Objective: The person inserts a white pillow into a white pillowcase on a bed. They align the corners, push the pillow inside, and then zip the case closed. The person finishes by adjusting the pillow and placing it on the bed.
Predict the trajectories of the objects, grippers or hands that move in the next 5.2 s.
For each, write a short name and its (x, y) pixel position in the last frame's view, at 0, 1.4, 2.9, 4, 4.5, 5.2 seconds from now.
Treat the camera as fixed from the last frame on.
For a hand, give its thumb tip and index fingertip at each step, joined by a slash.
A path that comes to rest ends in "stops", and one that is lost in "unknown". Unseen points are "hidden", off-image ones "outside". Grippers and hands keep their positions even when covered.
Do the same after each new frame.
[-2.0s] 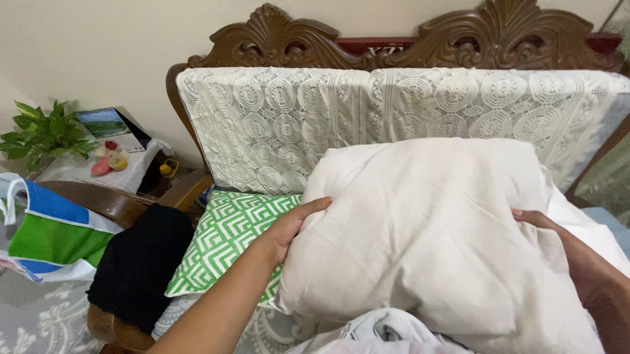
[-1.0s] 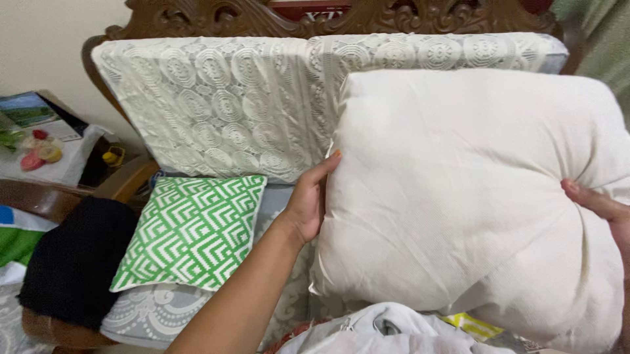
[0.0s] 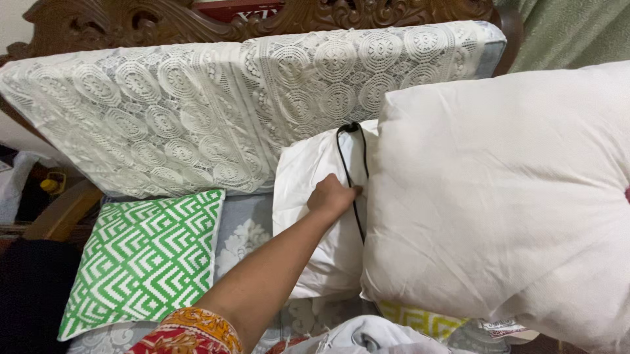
white pillow insert: (507, 202) (423, 212) (435, 210) (422, 222) stops
white pillowcase with black zipper: (330, 206) (298, 222) (321, 197) (303, 224) (307, 180) (309, 181)
left hand: (362, 189)/(339, 189) (313, 174)/(321, 179) (325, 178)/(328, 180) (312, 159)/(323, 156) (364, 162)/(367, 164) (329, 204)/(317, 205)
right hand: (581, 182)/(574, 191) (483, 163)/(517, 127) (407, 116)/(394, 86) (337, 193)/(332, 165) (338, 193)/(341, 185) (344, 188)/(342, 177)

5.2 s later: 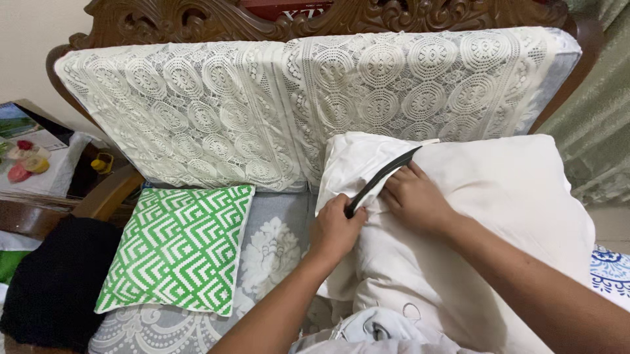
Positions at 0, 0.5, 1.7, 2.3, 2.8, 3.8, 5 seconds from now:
white pillow insert: (468, 236) (473, 232) (490, 223) (488, 224) (470, 213) (468, 207) (488, 221)
white pillowcase with black zipper: (349, 187) (342, 189) (338, 193) (335, 203) (320, 208) (334, 206) (355, 236)
left hand: (365, 210)/(352, 211) (355, 211)/(359, 225) (352, 226)/(344, 217) (353, 230)/(367, 231) (369, 219)/(357, 224) (392, 281)/(367, 283) (391, 197)/(373, 192)
right hand: (382, 195)/(380, 184) (410, 328)/(376, 283) (430, 262)/(410, 229) (410, 247)/(400, 226) (390, 270)/(384, 250) (372, 226)/(368, 218) (421, 229)/(404, 219)

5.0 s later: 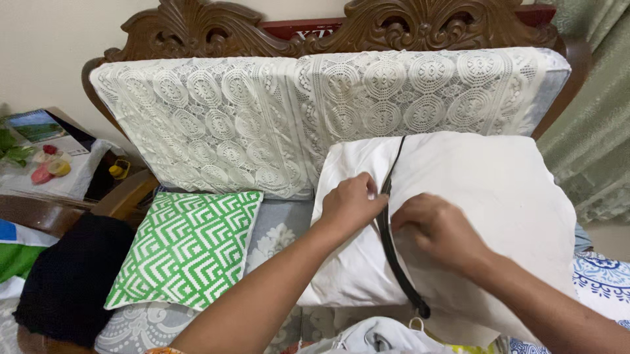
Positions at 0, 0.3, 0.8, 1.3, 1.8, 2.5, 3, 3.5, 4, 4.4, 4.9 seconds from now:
white pillow insert: (472, 221) (472, 234) (463, 236) (470, 232) (477, 234) (484, 234) (500, 205) (470, 124) (379, 119) (389, 142) (396, 176)
white pillowcase with black zipper: (352, 236) (350, 240) (337, 247) (341, 239) (353, 237) (359, 238) (376, 234) (393, 218) (369, 208) (424, 213) (485, 265)
left hand: (385, 200)/(369, 196) (382, 229)/(368, 227) (374, 198)/(364, 173) (386, 152)/(378, 158) (409, 167)/(397, 166) (367, 207)/(337, 197) (373, 194)/(346, 202) (359, 195)/(349, 197) (441, 238)/(445, 229) (390, 348)/(405, 334) (324, 176)/(333, 179)
right hand: (412, 229)/(397, 219) (412, 175)/(410, 154) (393, 184)/(403, 145) (399, 195)/(384, 168) (410, 180)/(407, 169) (396, 183)/(407, 180) (386, 139)/(390, 132) (356, 145)/(346, 114) (392, 144)/(369, 134) (455, 143)/(442, 145) (522, 197)/(498, 193)

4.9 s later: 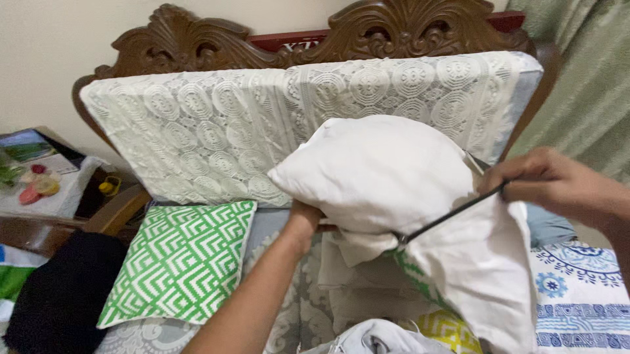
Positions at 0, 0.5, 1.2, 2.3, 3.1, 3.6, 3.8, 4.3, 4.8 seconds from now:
white pillow insert: (384, 182) (411, 196) (436, 206) (438, 204) (444, 197) (429, 198) (428, 199) (421, 198) (423, 197)
white pillowcase with black zipper: (472, 265) (488, 298) (489, 315) (491, 320) (479, 317) (455, 309) (450, 310) (442, 315) (435, 315)
left hand: (314, 185)/(323, 187) (362, 229)/(368, 211) (395, 264)/(358, 225) (429, 290)/(422, 252) (377, 223)/(372, 232) (350, 187)/(372, 198) (346, 177)/(368, 205) (368, 217)/(350, 218) (381, 215)/(357, 219)
right hand: (503, 198)/(481, 195) (357, 259)/(341, 186) (399, 218)/(409, 171) (420, 209)/(434, 161) (410, 218)/(418, 166) (379, 251)/(374, 195) (370, 252)/(376, 199) (370, 272)/(369, 250) (368, 267)/(377, 259)

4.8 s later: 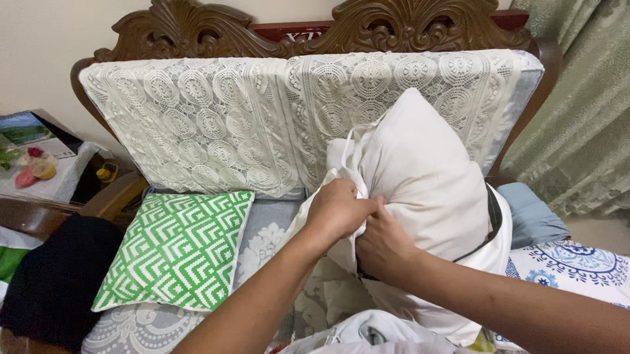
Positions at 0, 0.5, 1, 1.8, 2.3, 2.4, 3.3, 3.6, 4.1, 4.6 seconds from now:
white pillow insert: (421, 187) (404, 197) (401, 207) (397, 222) (403, 222) (401, 228) (385, 227) (384, 220) (376, 223) (384, 230)
white pillowcase with black zipper: (428, 300) (424, 298) (438, 296) (456, 311) (465, 313) (465, 314) (470, 261) (467, 258) (459, 248) (450, 227)
left hand: (379, 202)/(354, 206) (331, 214)/(318, 214) (328, 231)/(310, 228) (330, 186)/(336, 193) (356, 193)/(364, 184) (357, 197)/(365, 185) (330, 149)/(343, 154) (343, 154)/(337, 163) (360, 145)/(340, 158) (385, 158)/(365, 161)
right hand: (364, 254)/(372, 247) (376, 207)/(358, 191) (378, 144)/(411, 97) (432, 148)/(424, 119) (432, 150)/(427, 120) (425, 154)/(420, 125) (377, 179)/(370, 148) (373, 178)/(365, 151) (357, 188)/(353, 167) (371, 183)/(379, 186)

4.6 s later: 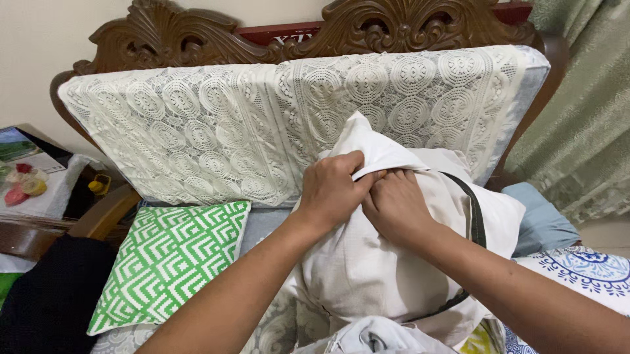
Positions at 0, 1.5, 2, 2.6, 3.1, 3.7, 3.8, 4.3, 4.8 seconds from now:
white pillow insert: (384, 246) (397, 240) (406, 236) (404, 228) (402, 229) (404, 230) (404, 230) (411, 228) (410, 233)
white pillowcase with black zipper: (453, 246) (406, 225) (405, 234) (398, 231) (393, 234) (391, 231) (392, 231) (396, 230) (398, 231)
left hand: (381, 173)/(360, 175) (331, 203)/(327, 203) (361, 206)/(349, 211) (325, 247)/(315, 228) (337, 242)/(329, 249) (343, 233)/(321, 214) (341, 229)/(335, 209) (374, 216)/(372, 216) (363, 225)/(362, 216)
right hand: (368, 197)/(377, 199) (359, 223)/(361, 205) (343, 252)/(335, 237) (334, 247)/(329, 228) (340, 278)/(340, 272) (328, 292)/(315, 281) (326, 294)/(313, 284) (341, 231)/(348, 224) (348, 293)/(357, 284)

